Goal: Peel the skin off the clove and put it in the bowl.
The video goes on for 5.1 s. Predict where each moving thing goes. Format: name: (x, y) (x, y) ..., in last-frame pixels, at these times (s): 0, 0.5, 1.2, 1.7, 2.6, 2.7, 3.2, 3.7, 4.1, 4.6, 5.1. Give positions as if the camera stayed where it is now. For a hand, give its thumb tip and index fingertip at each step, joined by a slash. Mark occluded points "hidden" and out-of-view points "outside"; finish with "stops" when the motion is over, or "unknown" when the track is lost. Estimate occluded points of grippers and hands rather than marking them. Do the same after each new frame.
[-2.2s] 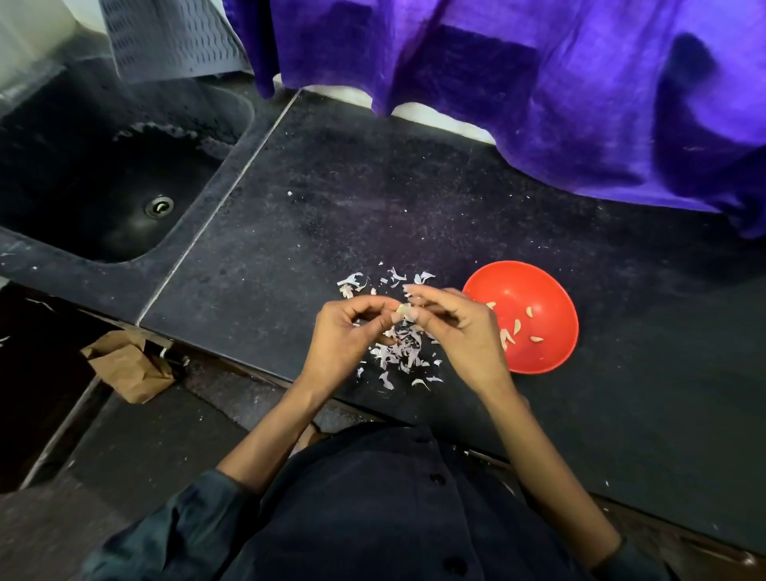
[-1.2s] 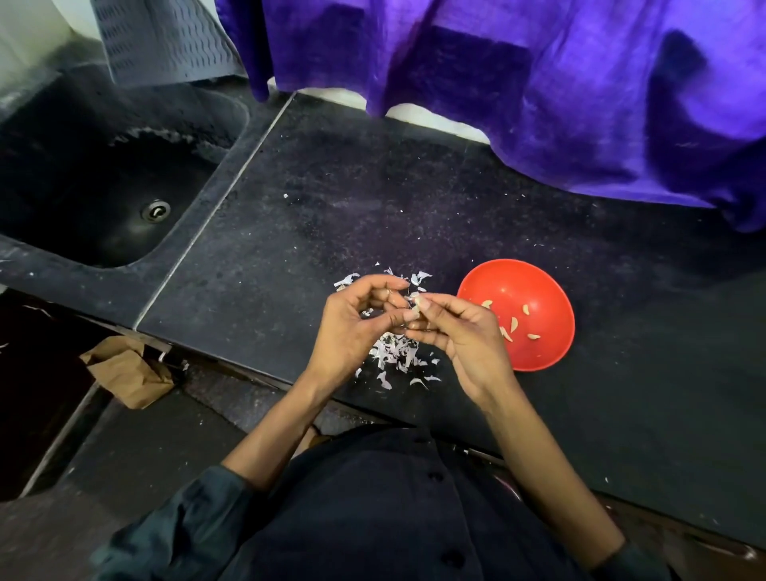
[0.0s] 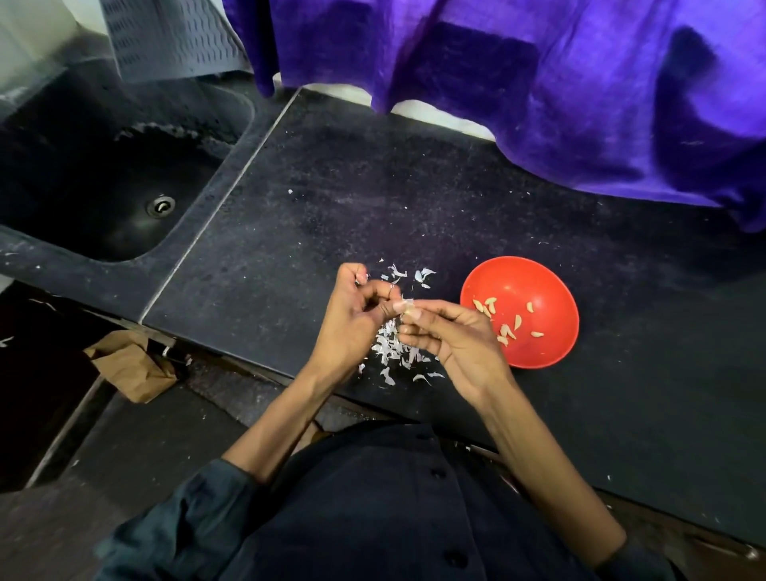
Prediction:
garlic clove: (402, 305) (402, 303) (405, 307) (408, 304) (433, 298) (432, 298) (430, 301) (427, 304) (422, 303) (418, 302) (423, 298)
left hand: (395, 302)/(368, 282) (391, 302)/(365, 285) (398, 303)/(369, 291) (400, 308)/(376, 295) (390, 292)/(411, 288) (397, 294)/(417, 286) (422, 301)/(427, 295) (419, 304)/(426, 301) (412, 300)/(421, 303) (415, 306)/(413, 302) (395, 286)/(402, 286)
right hand: (412, 317)/(403, 307) (409, 316)/(402, 303) (410, 310)/(411, 304) (407, 309)/(409, 301) (439, 303)/(437, 293) (440, 302)/(435, 294) (433, 300)/(430, 289) (432, 301)/(424, 292) (429, 301)/(424, 288) (420, 303)/(429, 273) (428, 301)/(444, 277)

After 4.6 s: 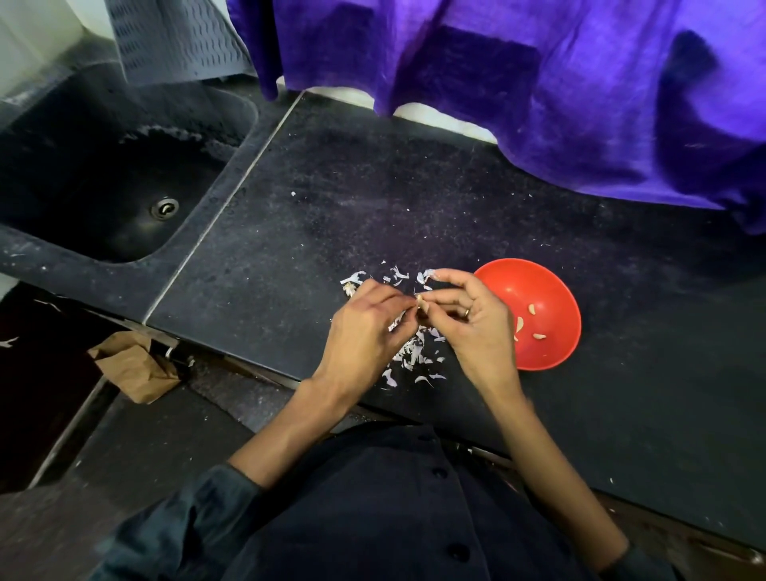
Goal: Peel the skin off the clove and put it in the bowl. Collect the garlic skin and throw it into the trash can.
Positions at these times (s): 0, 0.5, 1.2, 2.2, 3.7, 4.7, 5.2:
garlic clove: (420, 303) (425, 300) (429, 305) (423, 312) (443, 311) (498, 322) hidden
left hand: (417, 307)/(415, 304) (398, 287)/(405, 288) (410, 294)/(404, 289) (424, 311)/(419, 307) (437, 314)/(431, 310) (448, 319)/(434, 321) (384, 329)/(379, 329)
right hand: (422, 304)/(432, 275) (431, 302)/(446, 279) (435, 307)/(443, 285) (427, 318)/(439, 289) (447, 316)/(455, 301) (493, 316)/(500, 314) (407, 339)/(415, 339)

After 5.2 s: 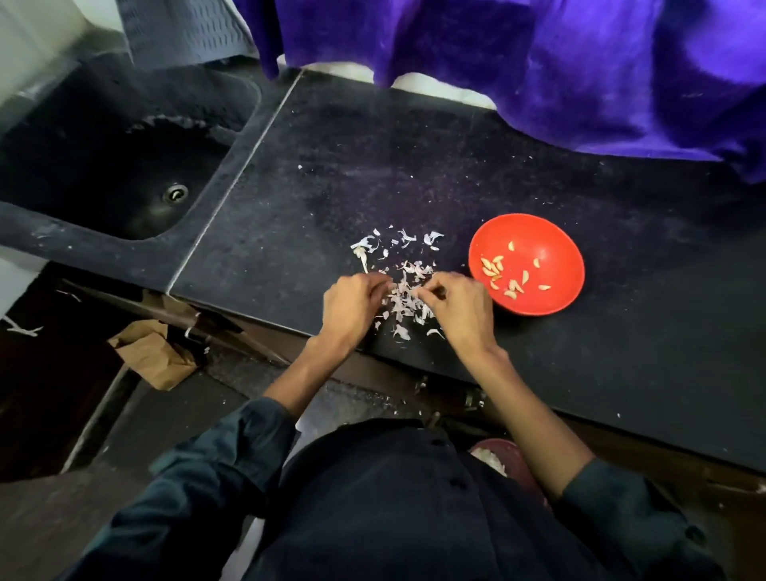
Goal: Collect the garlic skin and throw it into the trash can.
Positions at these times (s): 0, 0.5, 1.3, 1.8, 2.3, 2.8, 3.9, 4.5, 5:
large bunch of garlic skins: (406, 297) (406, 297) (406, 297) (397, 285) (399, 300) (397, 304) (438, 267) (516, 449) (515, 517)
left hand: (395, 283)/(390, 285) (343, 283)/(321, 257) (349, 252)/(322, 229) (379, 257)/(371, 230) (397, 250)/(405, 241) (368, 277)/(375, 263) (372, 304)/(371, 280) (473, 505)/(478, 478) (470, 536)/(479, 516)
right hand: (417, 291)/(424, 291) (412, 348)/(464, 312) (411, 304)/(460, 273) (393, 280)/(425, 244) (405, 261)/(414, 243) (395, 323)/(416, 281) (429, 280)/(426, 262) (541, 510)/(532, 485) (530, 544)/(532, 530)

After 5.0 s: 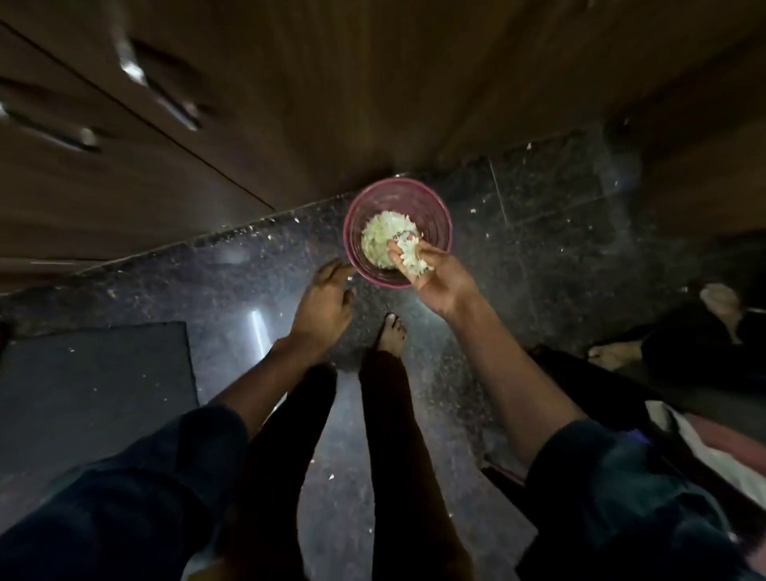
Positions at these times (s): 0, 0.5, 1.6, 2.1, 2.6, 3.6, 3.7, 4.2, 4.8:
large bunch of garlic skins: (409, 250) (390, 230) stops
left hand: (341, 298)/(346, 271) (371, 258)/(378, 243) (265, 254)/(236, 207) outside outside outside outside outside outside
right hand: (410, 261)/(399, 243) (396, 228)/(397, 231) (267, 241)/(281, 201) outside outside outside outside outside outside

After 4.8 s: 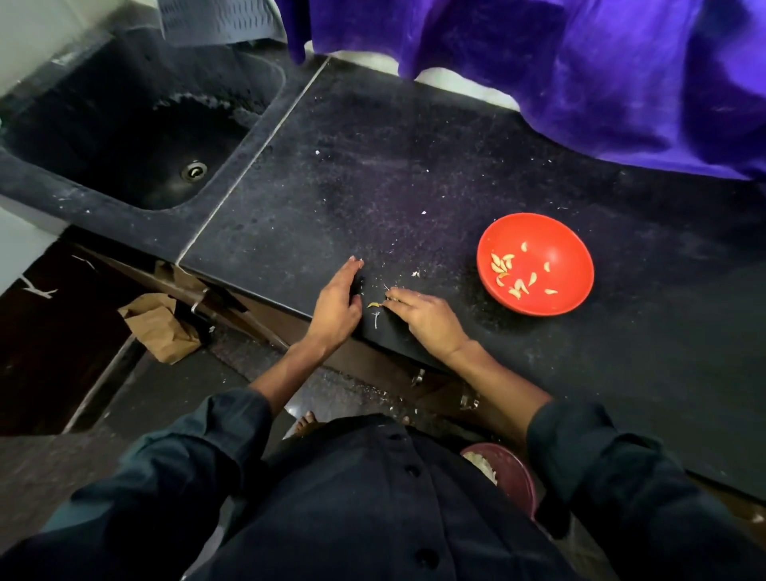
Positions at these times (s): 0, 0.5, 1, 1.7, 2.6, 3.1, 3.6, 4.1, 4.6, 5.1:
small bunch of garlic skins: (393, 296) (427, 288) (445, 355) (494, 522) hidden hidden hidden hidden hidden hidden
left hand: (352, 298)/(357, 262) (362, 313)/(369, 275) (368, 397)/(382, 357) (434, 518)/(450, 500) (470, 498)/(475, 484) (454, 501)/(465, 486) (381, 436)/(392, 425) (370, 355)/(385, 365) (374, 354)/(408, 366) (360, 342)/(391, 363)
right hand: (402, 308)/(387, 302) (425, 290)/(423, 276) (441, 362)/(440, 337) (493, 528)/(493, 508) (502, 500)/(497, 486) (503, 503)/(498, 497) (471, 423)/(426, 412) (430, 317)/(419, 302) (422, 298)/(451, 259) (371, 354)/(393, 304)

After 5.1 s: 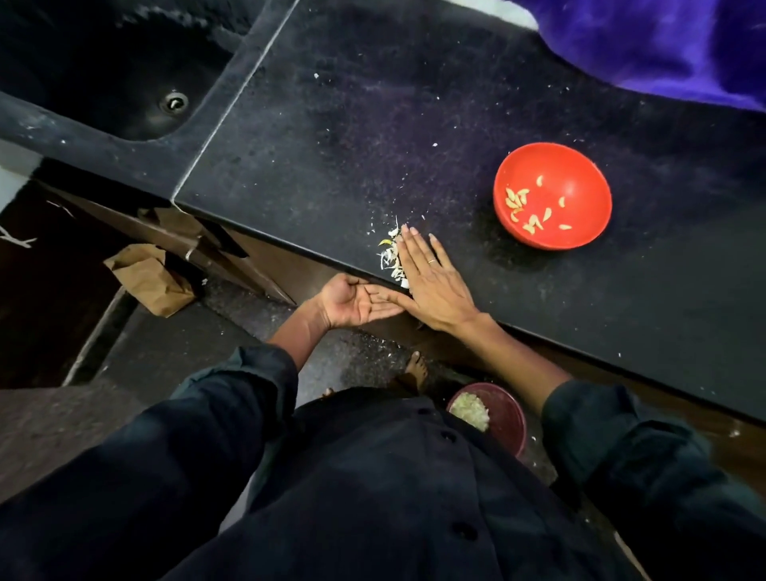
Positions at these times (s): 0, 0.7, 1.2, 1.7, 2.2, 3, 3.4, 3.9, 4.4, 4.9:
garlic skin scraps: (393, 258) (371, 255) (362, 283) (359, 289) (363, 289) (348, 291) (356, 289) (360, 289) (363, 291) (354, 285)
left hand: (370, 282)/(403, 301) (374, 283)/(403, 300) (363, 282)/(386, 289) (360, 282)/(383, 289) (363, 278)/(393, 294) (357, 277)/(378, 282) (358, 279)/(386, 290) (358, 277)/(388, 293) (359, 278)/(392, 293) (353, 280)/(375, 288)
right hand: (385, 290)/(404, 241) (426, 243)/(413, 216) (353, 281)/(356, 243) (375, 289)/(353, 270) (399, 256)/(423, 213) (359, 302)/(347, 266) (368, 280)/(363, 236) (367, 275)/(388, 229) (406, 149)/(442, 125) (333, 287)/(344, 236)

